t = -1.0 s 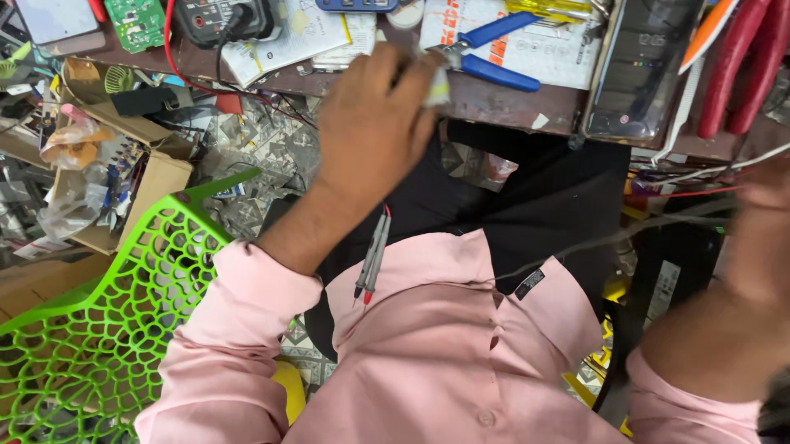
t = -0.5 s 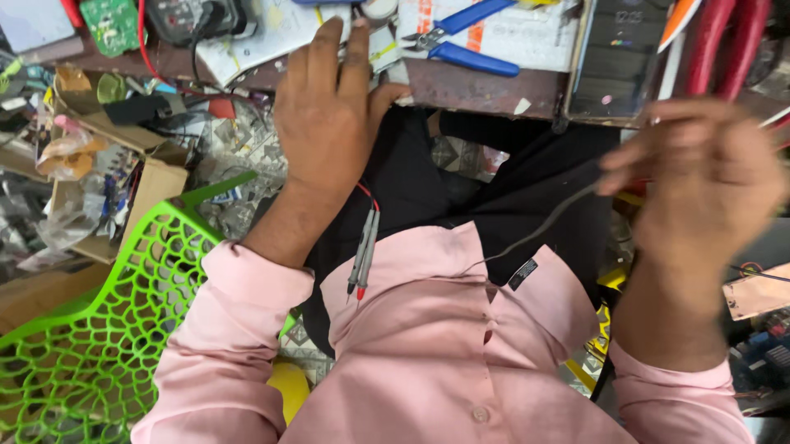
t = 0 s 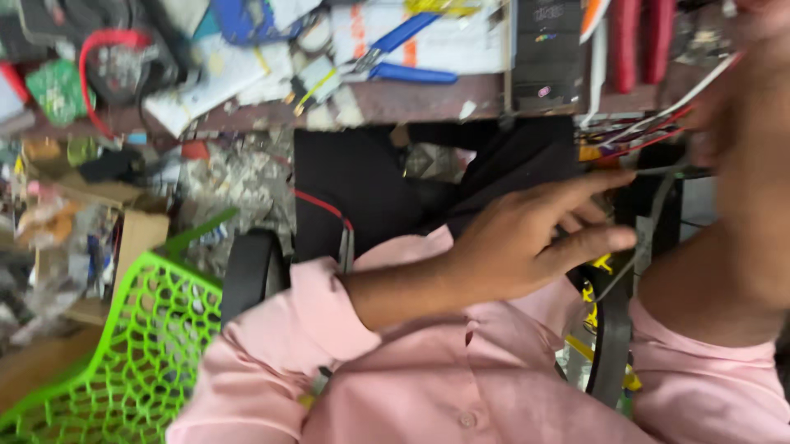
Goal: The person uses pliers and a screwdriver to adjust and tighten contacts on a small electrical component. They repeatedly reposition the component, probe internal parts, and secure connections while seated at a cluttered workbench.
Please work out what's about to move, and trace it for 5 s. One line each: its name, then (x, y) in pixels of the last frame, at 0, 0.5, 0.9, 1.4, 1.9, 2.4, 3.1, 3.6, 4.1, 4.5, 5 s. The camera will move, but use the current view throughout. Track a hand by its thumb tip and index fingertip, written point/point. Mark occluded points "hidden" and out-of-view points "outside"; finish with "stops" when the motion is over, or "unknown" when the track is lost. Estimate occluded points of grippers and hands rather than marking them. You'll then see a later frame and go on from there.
long thin gray wire: (654, 212) (547, 106) (568, 211) (395, 163) (326, 122) (288, 110) (280, 99) (282, 94) (259, 74) (241, 78) (241, 80)
green spray bottle with translucent white top: hidden outside outside (647, 125) (529, 176) (483, 141) (476, 129) (481, 127) (481, 118) stops
left hand: (626, 248)/(622, 171) (566, 137)/(568, 152) (524, 155)/(531, 164) (307, 148)/(330, 152) (94, 115)/(137, 122) (59, 106)/(100, 107) (49, 92)/(95, 93) (41, 80)/(91, 86) (77, 59)/(99, 49) (65, 62)/(93, 54) (63, 66)/(89, 60)
right hand: (721, 73)/(699, 71) (554, 161)/(563, 157) outside unknown

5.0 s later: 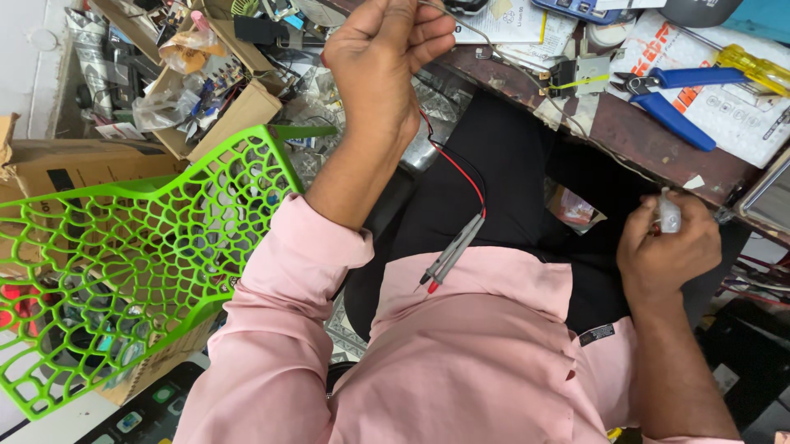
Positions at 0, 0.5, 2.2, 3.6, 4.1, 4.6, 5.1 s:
long thin gray wire: (528, 78) hidden hidden (536, 79) (536, 88) (499, 115) (477, 131)
green spray bottle with translucent white top: (668, 216) (669, 217) (671, 215) (664, 214) (658, 214) (650, 225) outside
right hand: (650, 192)/(682, 179) (651, 183)/(682, 175) (651, 174)/(685, 169) (649, 175)/(678, 176) (644, 180)/(673, 175) (626, 185)/(658, 180) outside

